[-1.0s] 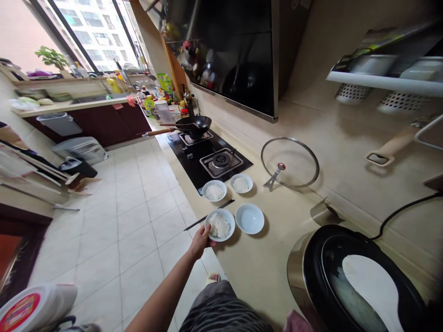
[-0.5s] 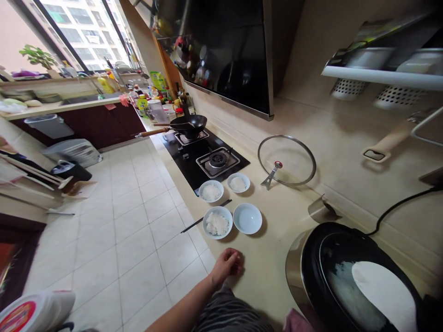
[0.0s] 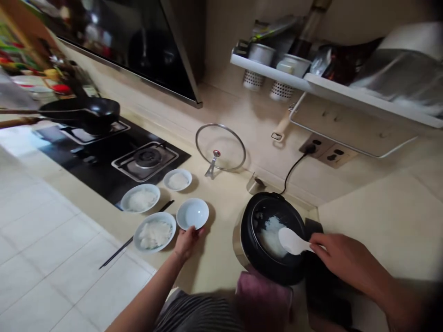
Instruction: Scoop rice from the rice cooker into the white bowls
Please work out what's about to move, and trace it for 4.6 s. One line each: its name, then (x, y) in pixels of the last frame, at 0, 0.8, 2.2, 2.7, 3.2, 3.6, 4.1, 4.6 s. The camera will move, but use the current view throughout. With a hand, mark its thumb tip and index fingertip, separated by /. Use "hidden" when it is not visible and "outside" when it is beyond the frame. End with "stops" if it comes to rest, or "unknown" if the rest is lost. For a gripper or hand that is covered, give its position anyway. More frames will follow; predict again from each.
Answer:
white ceramic bowl: (192, 214) (225, 242) hidden (276, 219) (290, 226) (279, 222) (280, 227) (276, 224)
white plastic rice paddle: (299, 243) (286, 238) (278, 227) (316, 229) (311, 234) (325, 235) (316, 235) (314, 230)
left hand: (198, 226)/(195, 219) (215, 253)/(217, 258) unknown
right hand: (316, 243)/(315, 253) (293, 234)/(294, 237) (286, 225)/(291, 230) (338, 234)/(327, 237) (326, 246)/(313, 250) (366, 287)/(339, 261) (350, 279)/(332, 255) (345, 274)/(335, 256)

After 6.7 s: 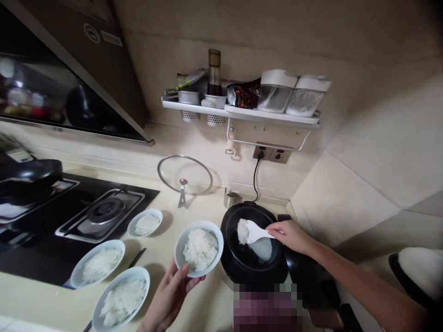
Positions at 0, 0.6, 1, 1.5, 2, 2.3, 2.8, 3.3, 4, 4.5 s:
white ceramic bowl: (199, 248) (229, 229) (227, 230) (207, 238) (193, 247) (191, 244) (193, 243) (197, 243) (229, 238) (224, 241)
white plastic rice paddle: (258, 231) (244, 222) (243, 220) (268, 226) (261, 235) (258, 234) (251, 229) (255, 233) (246, 237) (236, 243)
left hand: (189, 262)/(189, 247) (227, 237)/(214, 228) (225, 238)/(215, 230) (201, 252)/(196, 235) (187, 262)/(184, 243) (183, 259)/(182, 241) (186, 257)/(186, 241) (189, 256)/(189, 239) (225, 252)/(216, 235) (219, 256)/(209, 234)
right hand: (269, 230)/(264, 234) (272, 245)/(259, 234) (263, 245)/(252, 232) (279, 236)/(272, 226) (267, 224)/(269, 224) (262, 228)/(264, 229) (257, 233)/(258, 236) (263, 241)/(261, 236) (261, 263)/(252, 244) (263, 277)/(247, 256)

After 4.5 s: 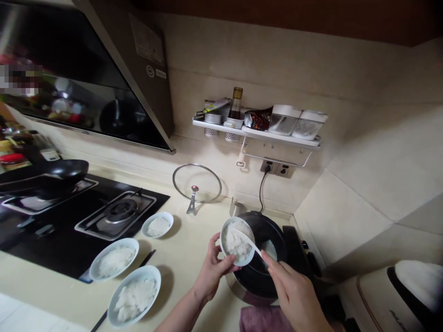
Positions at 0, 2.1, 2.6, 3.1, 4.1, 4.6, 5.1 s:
white ceramic bowl: (237, 241) (192, 274) stops
white plastic rice paddle: (249, 242) hidden (269, 248) (268, 254) (278, 252) (268, 249) (266, 241)
left hand: (234, 252)/(223, 235) (164, 324)/(167, 317) outside outside outside outside outside

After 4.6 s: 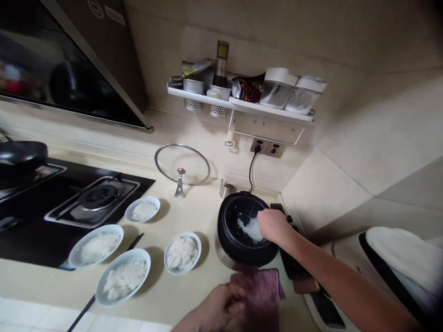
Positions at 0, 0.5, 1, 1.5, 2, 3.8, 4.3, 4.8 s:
white plastic rice paddle: (256, 226) (254, 219) (250, 224) (250, 219) (247, 230) hidden (246, 239) hidden
left hand: (242, 308)/(249, 302) (219, 306)/(226, 299) (220, 305)/(224, 299) (227, 303)/(230, 297) (230, 300)/(231, 296) outside (107, 289)/(109, 281) (110, 292)/(113, 282)
right hand: (262, 223)/(261, 224) (249, 203)/(254, 212) (267, 226)/(262, 230) (266, 225)/(257, 222) (269, 231)/(259, 230) outside (162, 289)/(180, 282) (174, 271)/(184, 263)

